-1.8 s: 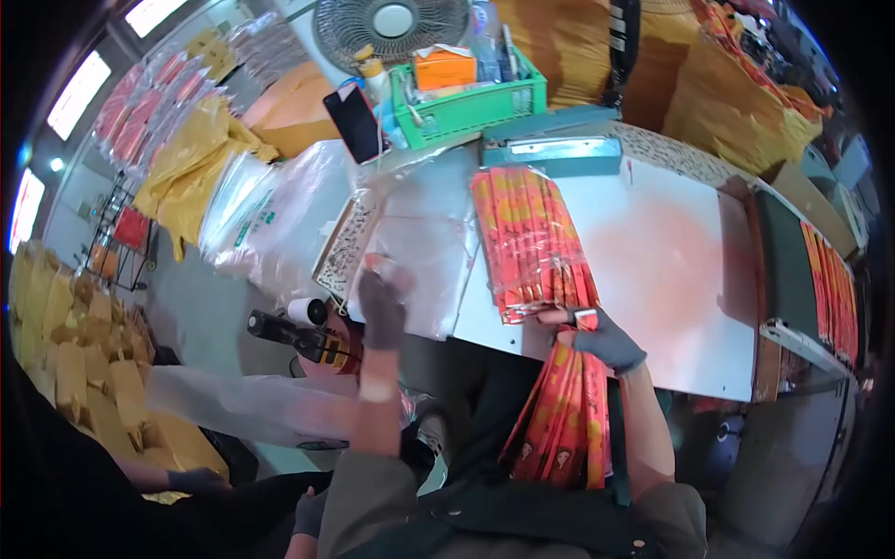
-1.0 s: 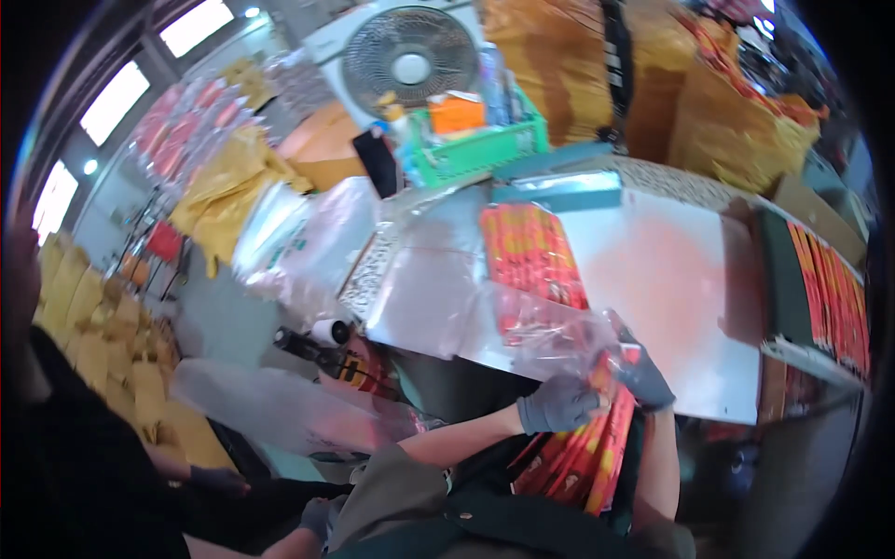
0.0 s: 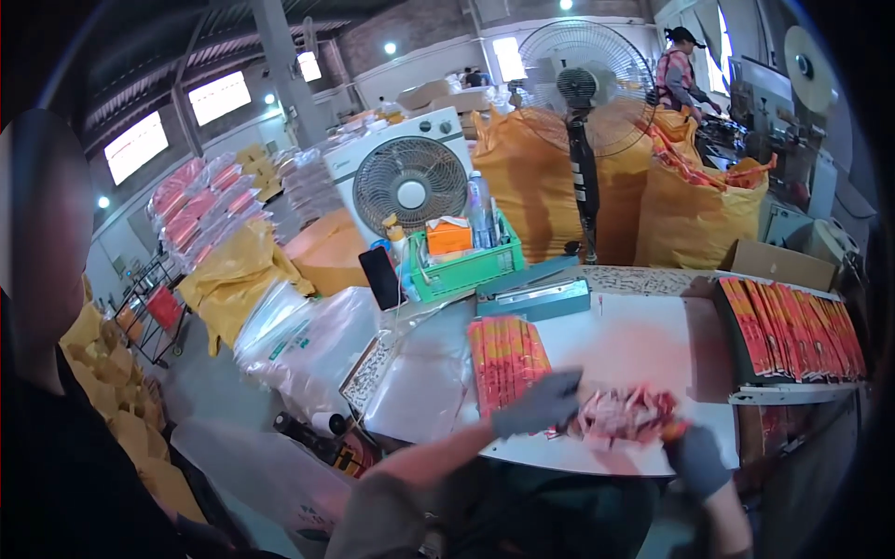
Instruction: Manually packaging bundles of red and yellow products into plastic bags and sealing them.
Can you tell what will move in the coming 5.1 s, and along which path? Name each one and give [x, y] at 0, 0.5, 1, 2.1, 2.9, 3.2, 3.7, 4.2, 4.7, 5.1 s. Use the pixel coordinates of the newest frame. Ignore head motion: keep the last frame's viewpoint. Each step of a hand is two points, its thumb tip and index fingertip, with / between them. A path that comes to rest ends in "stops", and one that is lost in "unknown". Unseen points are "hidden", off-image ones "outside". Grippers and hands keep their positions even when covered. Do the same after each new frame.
bundle of red and yellow packets: [620, 414] [628, 405] [594, 421] [570, 385] [554, 358] [550, 379] [568, 372] stops
clear plastic bag: [615, 419] [629, 409] [594, 426] [568, 373] [553, 352] [552, 371] [568, 365] stops
left hand: [592, 393]/[583, 399] [623, 382]/[627, 360] [589, 354]/[585, 336] [559, 355]/[565, 356] [541, 331]/[540, 330] [532, 342]/[528, 336] [502, 382]/[502, 369] [479, 420]/[473, 407] [492, 415]/[486, 396] [481, 415]/[472, 409]
right hand: [667, 450]/[668, 443] [668, 378]/[690, 339] [618, 398]/[617, 377] [556, 266]/[577, 241] [558, 269]/[567, 266] [623, 317]/[624, 305] [758, 454]/[756, 458] [746, 449]/[745, 447] [759, 420]/[758, 419] [766, 447]/[763, 445]

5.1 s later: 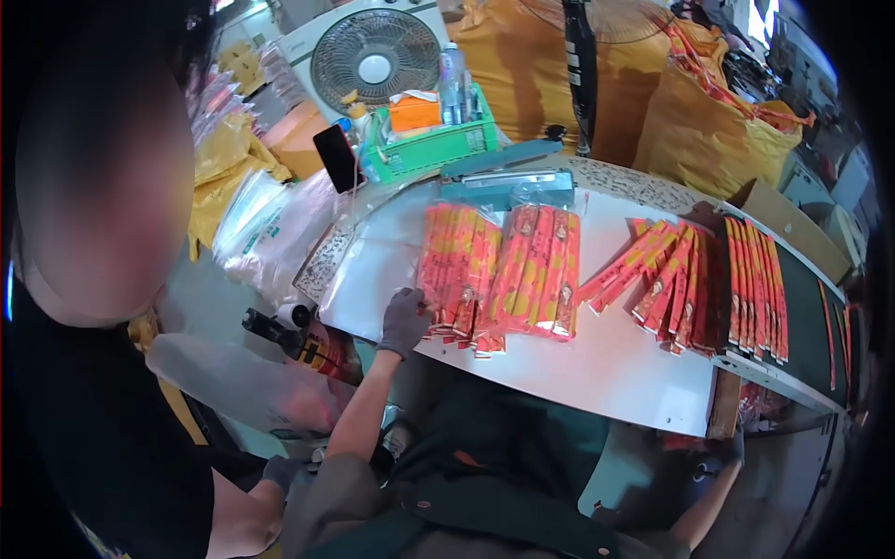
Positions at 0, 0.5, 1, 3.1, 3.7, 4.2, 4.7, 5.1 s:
single red and yellow packet: hidden [688, 457] [493, 336] hidden hidden hidden hidden hidden
bundle of red and yellow packets: [657, 279] [657, 279] [657, 279] [646, 352] [548, 432] [510, 422] [507, 418] [515, 415]
left hand: [435, 309]/[426, 302] [427, 285]/[420, 286] [449, 278]/[446, 281] [613, 401]/[639, 303] [591, 408]/[595, 356] [488, 360]/[495, 337] [379, 279]/[371, 276] [362, 305]/[362, 301]
right hand: [735, 415]/[732, 411] [663, 479]/[667, 478] [533, 393]/[543, 377] [614, 394]/[688, 329] [620, 395]/[623, 350] [527, 351]/[519, 349] stops

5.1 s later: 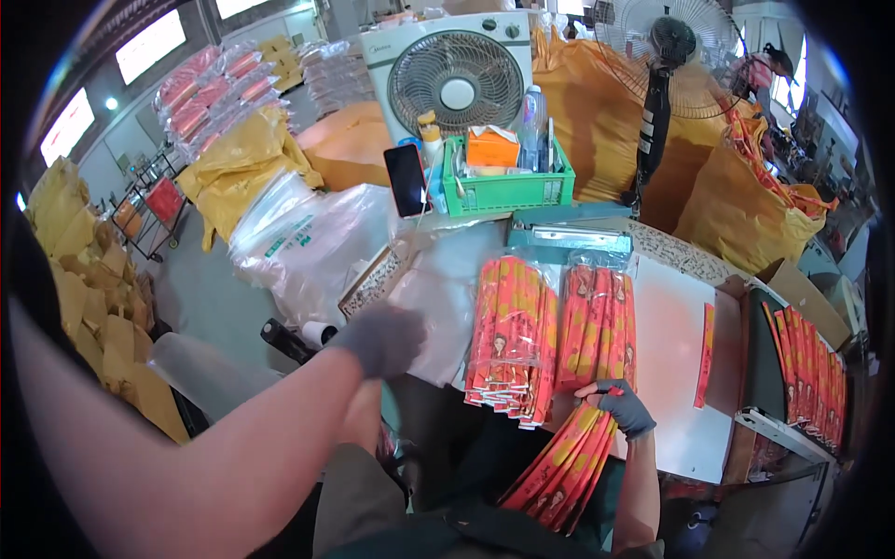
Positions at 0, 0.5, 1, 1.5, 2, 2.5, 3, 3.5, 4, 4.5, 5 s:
bundle of red and yellow packets: [597, 326] [597, 326] [597, 326] [597, 326] [597, 326] [597, 326] [597, 326] [597, 326] [597, 326] [597, 326] [525, 407]
teal heat sealer arm: [571, 214] [571, 214] [571, 214] [571, 214] [571, 214] [571, 214] [571, 214] [567, 211] [572, 212] [597, 211] [597, 211]
bundle of red and yellow packets: [566, 465] [551, 462] [569, 476] [565, 441] [695, 416] [716, 438] [636, 360] [588, 300] [592, 301] [602, 330] [574, 383]
clear plastic bag: [427, 321] [492, 352] [528, 362] [573, 421] [689, 420] [711, 442] [638, 347] [588, 292] [592, 295] [604, 319] [577, 367]
left hand: [416, 344]/[414, 339] [523, 386]/[522, 386] [560, 379]/[562, 377] [572, 410]/[567, 402] [653, 375]/[656, 376] [705, 410]/[708, 394] [631, 374]/[629, 348] [570, 276]/[572, 269] [573, 279]/[571, 270] [591, 310]/[584, 293] [542, 368]/[549, 341]
right hand: [587, 403]/[576, 397] [555, 397]/[549, 377] [596, 414]/[592, 404] [580, 483]/[579, 469] [720, 448]/[724, 432] [715, 452]/[758, 391] [648, 258]/[658, 248] [602, 197]/[611, 190] [606, 213]/[614, 217] [606, 317]/[631, 300] [603, 383]/[602, 359]

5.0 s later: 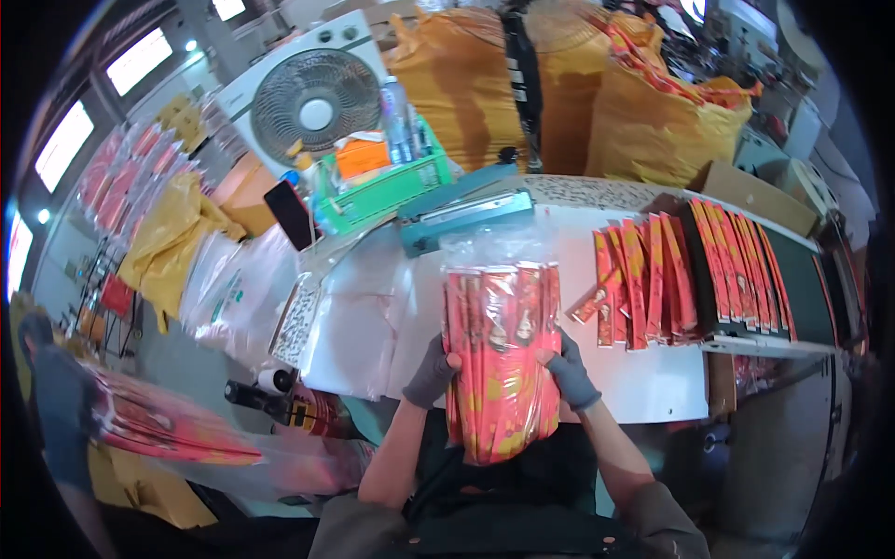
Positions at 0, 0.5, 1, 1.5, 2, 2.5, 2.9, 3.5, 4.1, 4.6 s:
bundle of red and yellow packets: [456, 398] [419, 380] [493, 345] [506, 369] [496, 355] stops
clear plastic bag: hidden [420, 370] [492, 334] [506, 366] [499, 350] stops
bundle of red and yellow packets: [503, 361] [522, 333] hidden hidden hidden hidden hidden hidden hidden hidden
clear plastic bag: [502, 344] [523, 324] hidden hidden hidden hidden hidden hidden hidden hidden
bundle of red and yellow packets: [640, 282] [640, 282] [640, 282] [640, 282] [640, 282] [635, 282] [619, 338] [691, 348] [620, 444] [564, 472]
left hand: [457, 357]/[469, 325] [409, 369]/[408, 343] [448, 315]/[449, 300] [473, 323]/[468, 306] [567, 398]/[565, 341] [605, 267]/[581, 246] [620, 337]/[614, 333] [653, 415]/[651, 345] [637, 448]/[639, 385] [585, 427]/[582, 394]
right hand: [535, 353]/[531, 327] [552, 325]/[547, 312] [529, 310]/[523, 300] [528, 312]/[538, 298] [720, 265]/[746, 252] [660, 266]/[683, 262] [638, 341]/[645, 323] [652, 419]/[664, 366] [666, 449]/[705, 393] [587, 400]/[582, 402]

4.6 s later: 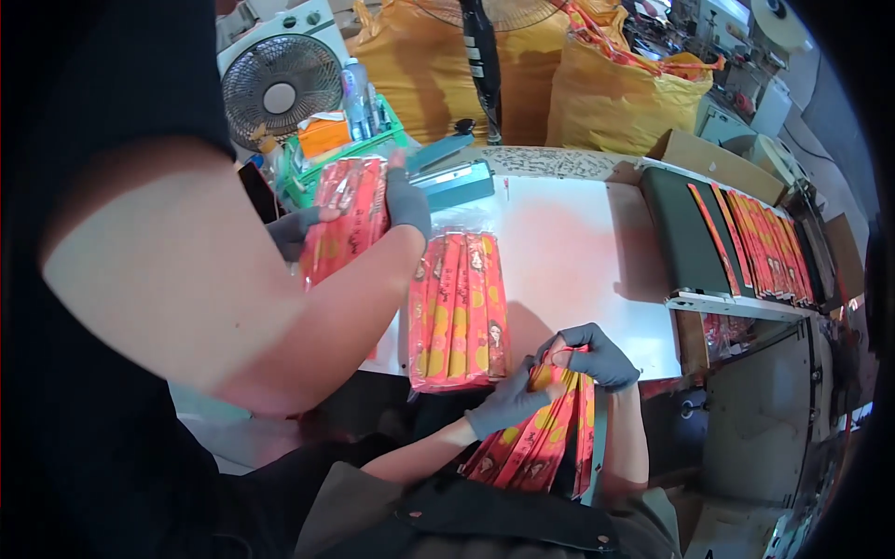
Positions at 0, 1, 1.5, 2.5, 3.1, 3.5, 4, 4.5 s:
bundle of red and yellow packets: [538, 433] [518, 418] [522, 423] [535, 431] [548, 433] [542, 435] [542, 412] [612, 299]
clear plastic bag: hidden [320, 322] [441, 323] [494, 347] [521, 347] [545, 339] [548, 370] [610, 309]
left hand: [557, 388]/[551, 356] [303, 319]/[300, 323] [462, 321]/[465, 320] [489, 315]/[489, 322] [487, 295]/[497, 303] [534, 407]/[519, 394] [507, 434]/[481, 430] [542, 264]/[537, 249]
right hand: [556, 358]/[551, 362] [523, 339]/[517, 344] [522, 345]/[519, 343] [552, 356]/[549, 355] [570, 363]/[565, 361] [569, 354]/[573, 313] [544, 443]/[549, 406] [671, 330]/[673, 308]

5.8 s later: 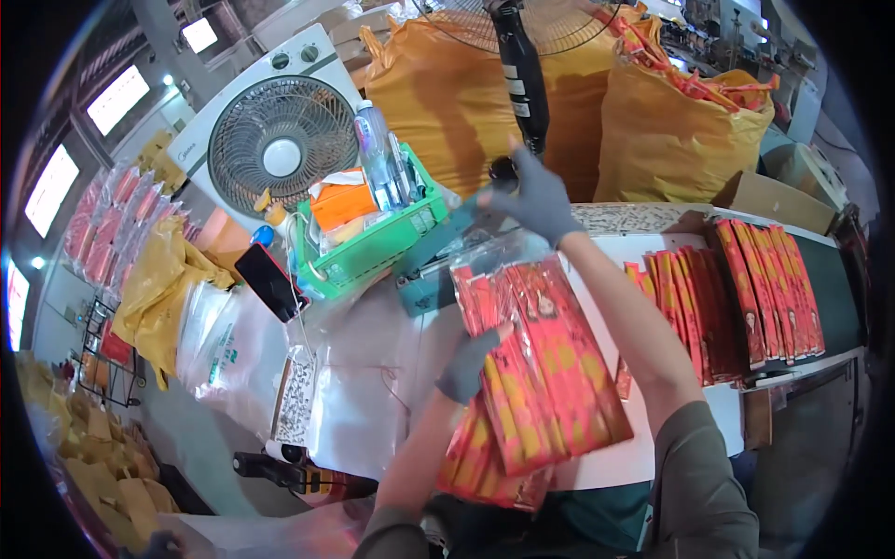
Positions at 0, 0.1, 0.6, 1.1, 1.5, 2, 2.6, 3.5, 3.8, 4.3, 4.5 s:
bundle of red and yellow packets: [482, 464] [482, 464] [482, 464] [482, 464] [482, 464] [520, 528] hidden hidden hidden hidden hidden
clear plastic bag: [482, 464] [482, 464] [482, 464] [482, 464] [482, 464] [520, 528] hidden hidden hidden hidden hidden
teal heat sealer arm: [443, 235] [448, 229] [455, 253] [461, 238] stops
bundle of red and yellow packets: [543, 361] [531, 336] [525, 336] [497, 360] [521, 373] [545, 442] [486, 504] [542, 424] [466, 381] [472, 385] [472, 385]
clear plastic bag: [537, 348] [526, 327] [520, 329] [496, 349] [521, 362] [544, 429] [482, 488] [542, 415] [464, 372] [471, 378] [471, 378]
single red and yellow packet: hidden hidden hidden hidden hidden hidden hidden [632, 296] [572, 302] [638, 277] hidden
single red and yellow packet: hidden hidden hidden hidden hidden hidden hidden [602, 303] [602, 303] [542, 281] [533, 285]
loose pile of red and yellow packets: [685, 310] [685, 310] [685, 310] [685, 310] [685, 310] [685, 310] [685, 310] [685, 310] [685, 310] [685, 310] [659, 304]
left hand: [511, 329]/[511, 311] [495, 307]/[499, 297] [491, 303]/[492, 292] [461, 350]/[452, 340] [497, 397]/[490, 376] [517, 486]/[488, 424] [467, 534]/[455, 483] [527, 496]/[518, 465] [455, 436]/[451, 411] [526, 322]/[528, 298] [521, 292]/[522, 278]
right hand: [488, 203]/[516, 146] [489, 184]/[503, 143] [510, 211]/[521, 211] [558, 352]/[576, 288] [549, 378]/[582, 335] [577, 449]/[584, 393] [550, 511]/[522, 481] [565, 418]/[551, 409] [506, 360]/[512, 342] [610, 324]/[619, 298] [666, 306]/[703, 278]

